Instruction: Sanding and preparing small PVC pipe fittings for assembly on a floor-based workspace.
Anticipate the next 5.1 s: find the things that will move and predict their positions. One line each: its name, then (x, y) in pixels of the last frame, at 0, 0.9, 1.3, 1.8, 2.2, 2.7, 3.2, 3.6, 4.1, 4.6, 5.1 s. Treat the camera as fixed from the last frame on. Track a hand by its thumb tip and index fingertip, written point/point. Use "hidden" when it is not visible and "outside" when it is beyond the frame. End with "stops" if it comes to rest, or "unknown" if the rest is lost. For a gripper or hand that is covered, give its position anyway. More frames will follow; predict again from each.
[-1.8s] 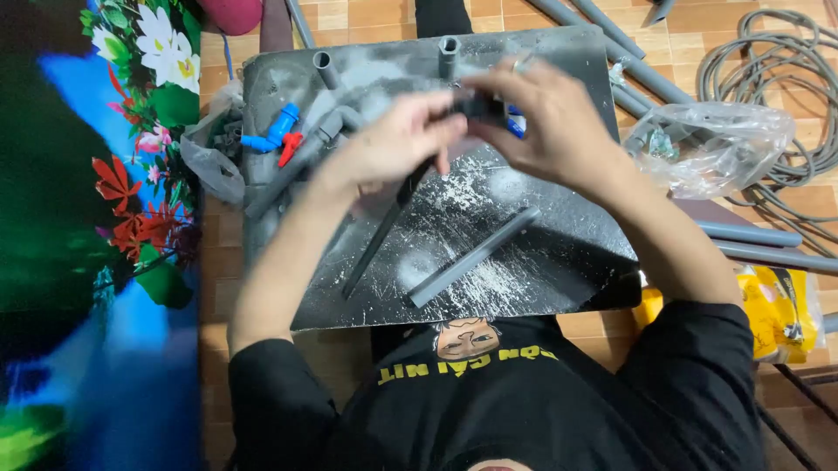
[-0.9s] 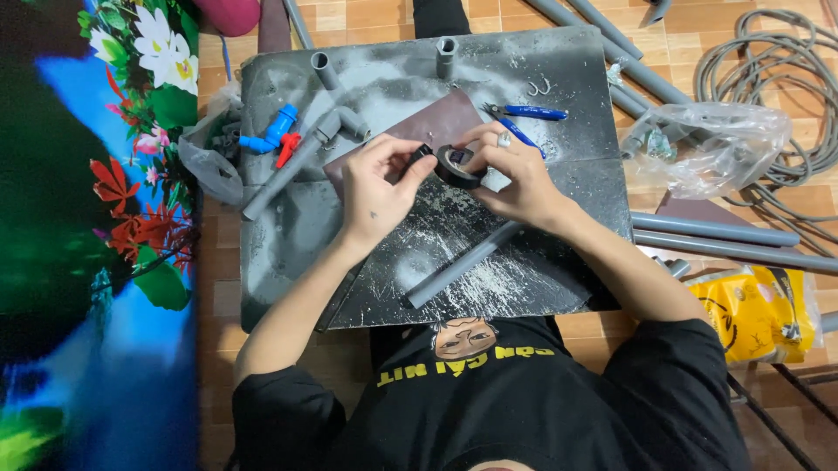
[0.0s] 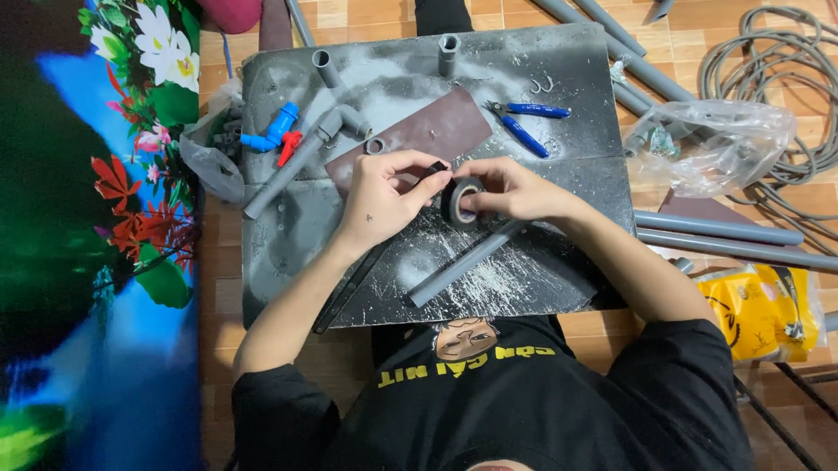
hacksaw blade with black taped handle: (372, 256) (501, 33) (469, 51) (420, 76) (481, 69) (432, 131) (377, 103) (363, 72) (350, 78) (405, 69) (488, 44)
roll of black electrical tape: (462, 201) (509, 144) (474, 156) (468, 190) (470, 207) (489, 280) (524, 210) (533, 149) (640, 145) hidden hidden
left hand: (444, 177)/(446, 169) (483, 149)/(491, 133) (441, 151)/(427, 110) (447, 183)/(452, 173) (459, 219)/(451, 210) (471, 303)/(457, 298) (446, 248)/(443, 243) (443, 183)/(440, 160) (442, 194)/(440, 172) (449, 195)/(443, 147) (468, 199)/(463, 154)
right hand: (464, 204)/(449, 192) (497, 164)/(498, 135) (464, 180)/(451, 138) (457, 201)/(454, 183) (456, 220)/(464, 211) (479, 297)/(460, 299) (516, 220)/(483, 210) (515, 147)/(505, 148) (616, 136)/(630, 139) (633, 186)/(637, 171) (469, 163)/(468, 150)

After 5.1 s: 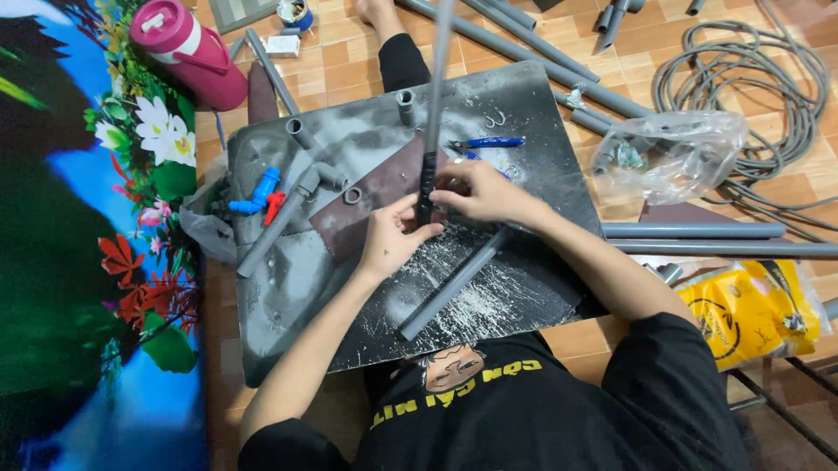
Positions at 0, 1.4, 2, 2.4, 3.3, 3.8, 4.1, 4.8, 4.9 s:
hacksaw blade with black taped handle: (436, 98) (445, 88) (417, 111) (426, 110) (432, 111) stops
short straight gray PVC pipe: (456, 283) (406, 229) (400, 212) stops
left hand: (441, 230)/(432, 191) (398, 228)/(406, 223) (393, 223)/(395, 206) stops
right hand: (435, 199)/(434, 187) (485, 153)/(466, 156) (459, 185)/(460, 189) (460, 183)/(460, 186) (460, 181)/(460, 184) (460, 180)/(460, 182) (461, 179)/(455, 170) (471, 172)/(472, 151) (473, 171)/(474, 154)

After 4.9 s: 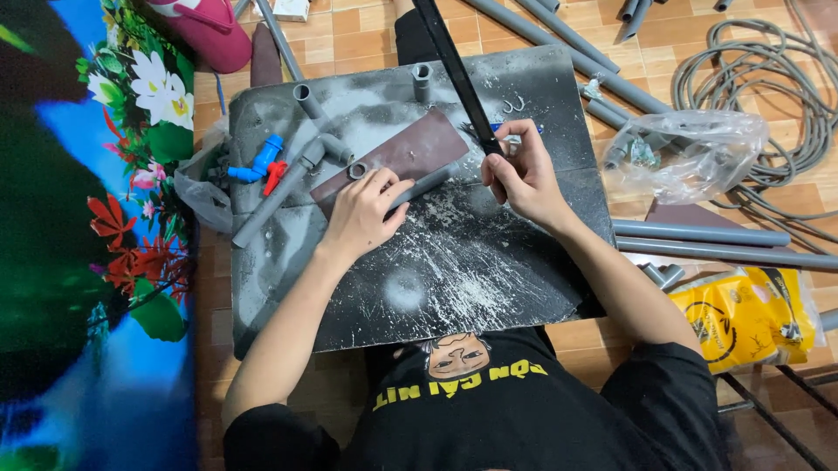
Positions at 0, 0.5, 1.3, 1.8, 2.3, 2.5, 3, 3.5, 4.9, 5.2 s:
hacksaw blade with black taped handle: (462, 86) (465, 96) (467, 100) (478, 101) (482, 104) (484, 107) (498, 106) (503, 107) (475, 100) (477, 87)
right hand: (493, 155)/(496, 136) (496, 151)/(497, 147) (502, 155)/(501, 152) (508, 153)/(505, 153) (506, 154)/(507, 157) (507, 153)/(508, 156) (516, 146)/(514, 149) (519, 146)/(515, 146) (503, 148)/(496, 128) (507, 136)/(488, 129)

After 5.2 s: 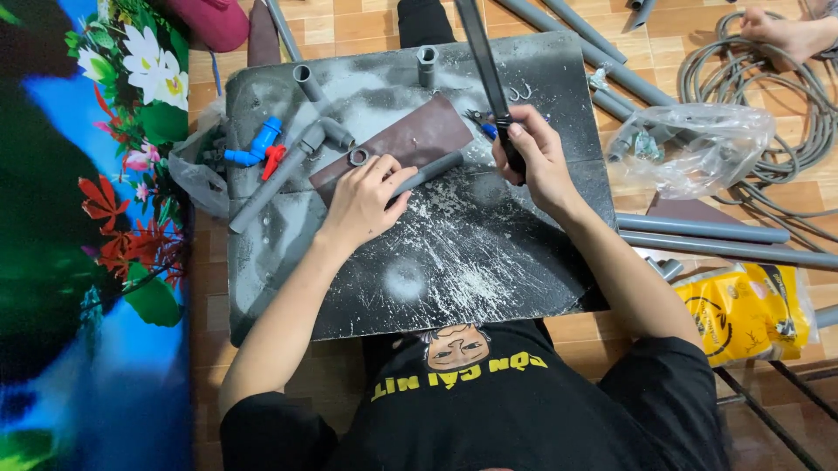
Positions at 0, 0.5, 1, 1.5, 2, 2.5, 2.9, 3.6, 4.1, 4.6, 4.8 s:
hacksaw blade with black taped handle: (487, 72) (497, 72) (513, 63) (522, 64) (458, 108) (450, 134) (458, 95) (455, 114) (444, 127) (452, 133) (459, 117)
short straight gray PVC pipe: (409, 183) (409, 183) (409, 182) (410, 178) (412, 182) (413, 181) (412, 182) (400, 164) (392, 157) (390, 159) (385, 149)
left hand: (406, 189)/(411, 173) (405, 190)/(410, 172) (405, 189)/(410, 172) (406, 186)/(410, 170) (408, 189)/(414, 168) (408, 188)/(420, 168) (410, 187)/(417, 169) (396, 172)/(399, 154) (391, 163)/(392, 148) (390, 167)/(388, 148) (382, 162)/(381, 144)
right hand: (517, 125)/(496, 117) (515, 122)/(488, 152) (527, 127)/(514, 164) (528, 132)/(506, 161) (505, 152)/(488, 169) (505, 163)/(492, 183) (505, 150)/(483, 157) (484, 162)/(486, 149) (482, 167)/(466, 126) (481, 169)/(461, 136) (490, 161)/(470, 118)

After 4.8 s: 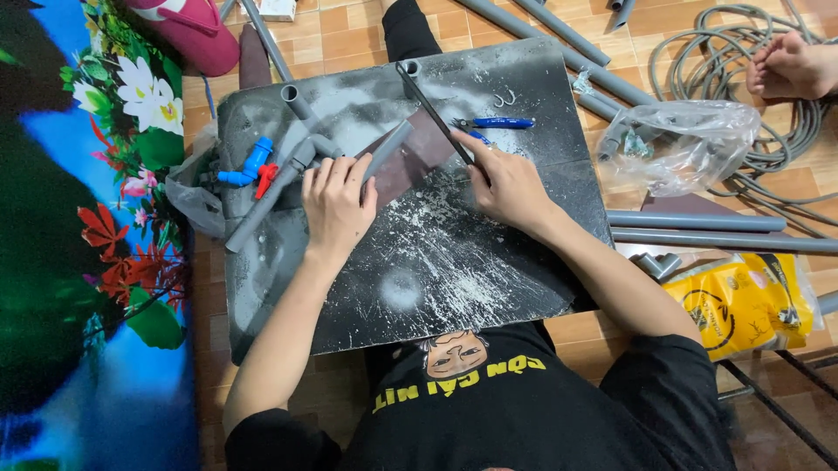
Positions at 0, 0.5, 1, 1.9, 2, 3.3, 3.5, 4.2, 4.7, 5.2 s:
hacksaw blade with black taped handle: (443, 128) (447, 148) (447, 164) (452, 165) (455, 165) (469, 181) stops
right hand: (476, 169)/(454, 129) (473, 183)/(450, 140) (469, 192)/(447, 154) (470, 191)/(453, 155) (470, 189)/(457, 157) (497, 163)/(478, 134) (481, 165)/(469, 150) (488, 173)/(472, 152) (483, 164)/(465, 149) (477, 162)/(474, 162)

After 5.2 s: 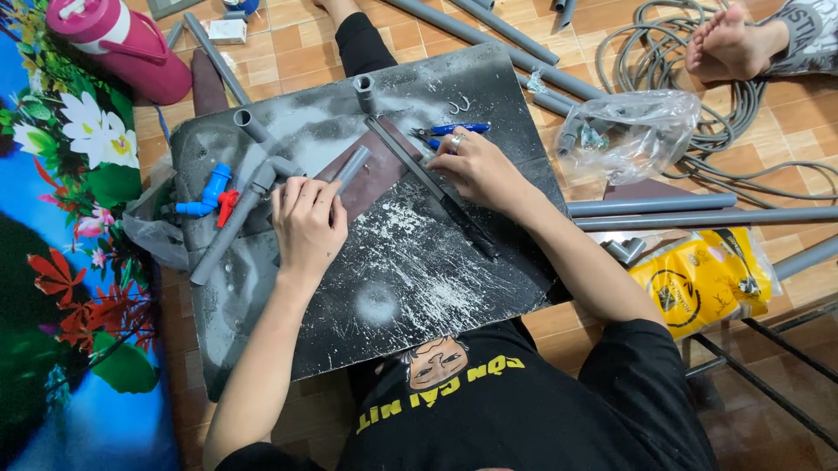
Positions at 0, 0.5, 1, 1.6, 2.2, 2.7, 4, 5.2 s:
right hand: (437, 166)/(433, 166) (432, 169)/(432, 167) (433, 171)/(429, 170) (433, 183)/(440, 176) (443, 171)/(426, 159) (453, 170)/(474, 171) (444, 182)/(439, 180) (443, 180)/(428, 175)

